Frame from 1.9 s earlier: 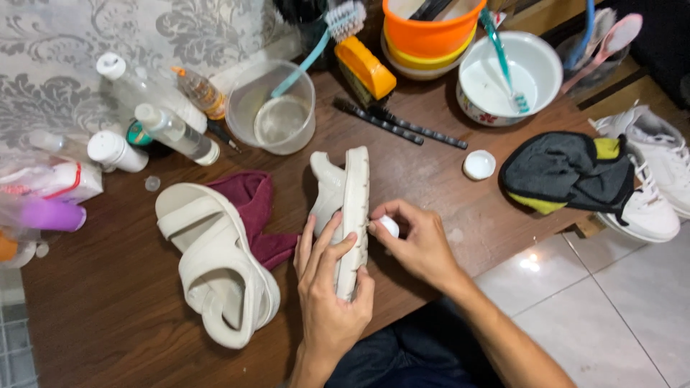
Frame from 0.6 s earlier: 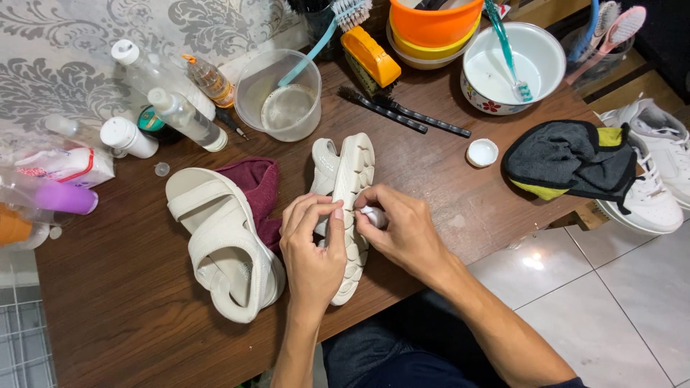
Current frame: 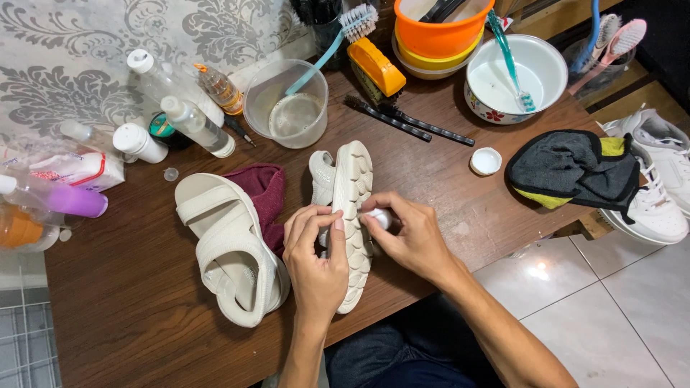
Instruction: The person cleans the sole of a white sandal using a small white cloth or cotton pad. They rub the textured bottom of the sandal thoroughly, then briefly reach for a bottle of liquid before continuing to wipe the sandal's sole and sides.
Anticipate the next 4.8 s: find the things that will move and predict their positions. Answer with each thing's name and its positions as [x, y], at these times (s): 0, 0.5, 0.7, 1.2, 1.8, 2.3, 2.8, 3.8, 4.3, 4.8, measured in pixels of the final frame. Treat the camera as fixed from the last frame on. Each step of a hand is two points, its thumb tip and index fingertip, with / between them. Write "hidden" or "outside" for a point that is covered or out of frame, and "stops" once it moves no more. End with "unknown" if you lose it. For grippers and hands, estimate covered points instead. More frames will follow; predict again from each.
off-white strapped sandal: [348, 224] [350, 225] [349, 226] [348, 225] [425, 215] [423, 213] [421, 216] [416, 217] [403, 216] [389, 220]
small white cleaning pad: [379, 219] [379, 229] [382, 229] [380, 229] [460, 230] [452, 227] [449, 231] [442, 238] [444, 239] [435, 226]
left hand: [337, 219]/[342, 218] [340, 221]/[345, 218] [338, 222]/[345, 219] [345, 225]/[343, 219] [427, 228]/[422, 212] [417, 214]/[416, 206] [414, 245]/[412, 214] [417, 282]/[402, 223] [393, 255]/[390, 229] [383, 248]/[374, 241]
right hand: [364, 219]/[364, 209] [363, 229]/[363, 219] [368, 225]/[366, 215] [367, 223]/[364, 219] [447, 219]/[447, 213] [440, 214]/[439, 208] [434, 219]/[430, 213] [423, 224]/[424, 219] [426, 222]/[424, 217] [414, 210]/[415, 207]

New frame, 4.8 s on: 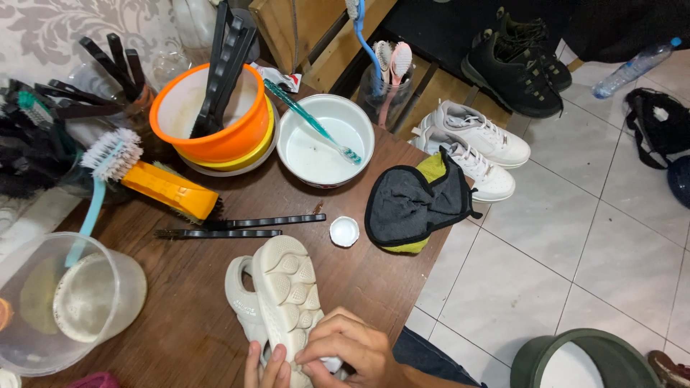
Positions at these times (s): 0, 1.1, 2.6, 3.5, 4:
off-white strapped sandal: [289, 329] [300, 365] [300, 364] [304, 369] [307, 365]
small white cleaning pad: [331, 364] [336, 380] outside outside [350, 378]
left hand: [299, 364]/[284, 370] outside/[285, 371] outside/[283, 371] outside/[289, 373] outside/[293, 375]
right hand: [299, 359]/[298, 355] [306, 378]/[303, 369] outside outside [324, 375]/[320, 364]

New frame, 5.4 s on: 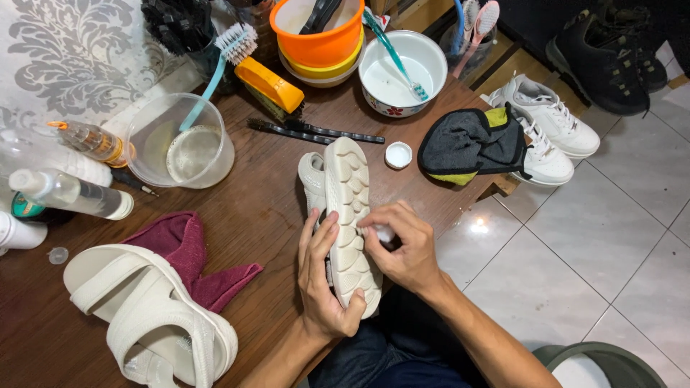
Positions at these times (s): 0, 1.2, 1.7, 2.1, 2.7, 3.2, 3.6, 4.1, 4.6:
off-white strapped sandal: [346, 226] [350, 229] [350, 232] [344, 236] [329, 231] [327, 231] [341, 238] [307, 233] [288, 230]
small white cleaning pad: [383, 233] [395, 224] [383, 202] [377, 203] [369, 218] [379, 224] [403, 236] [362, 229] [373, 250]
left hand: [357, 289]/[337, 230] [358, 292]/[338, 233] [359, 293]/[342, 232] [333, 225]/[287, 179] [328, 149]/[308, 133] [315, 174]/[288, 164] [319, 204]/[297, 200] unknown
right hand: [363, 227]/[362, 224] [375, 218]/[377, 220] [365, 210]/[370, 203] [357, 207]/[360, 200] [342, 218]/[358, 192] [353, 220]/[363, 209] [381, 233]/[382, 218] [344, 223]/[340, 221] [387, 211]/[395, 226]

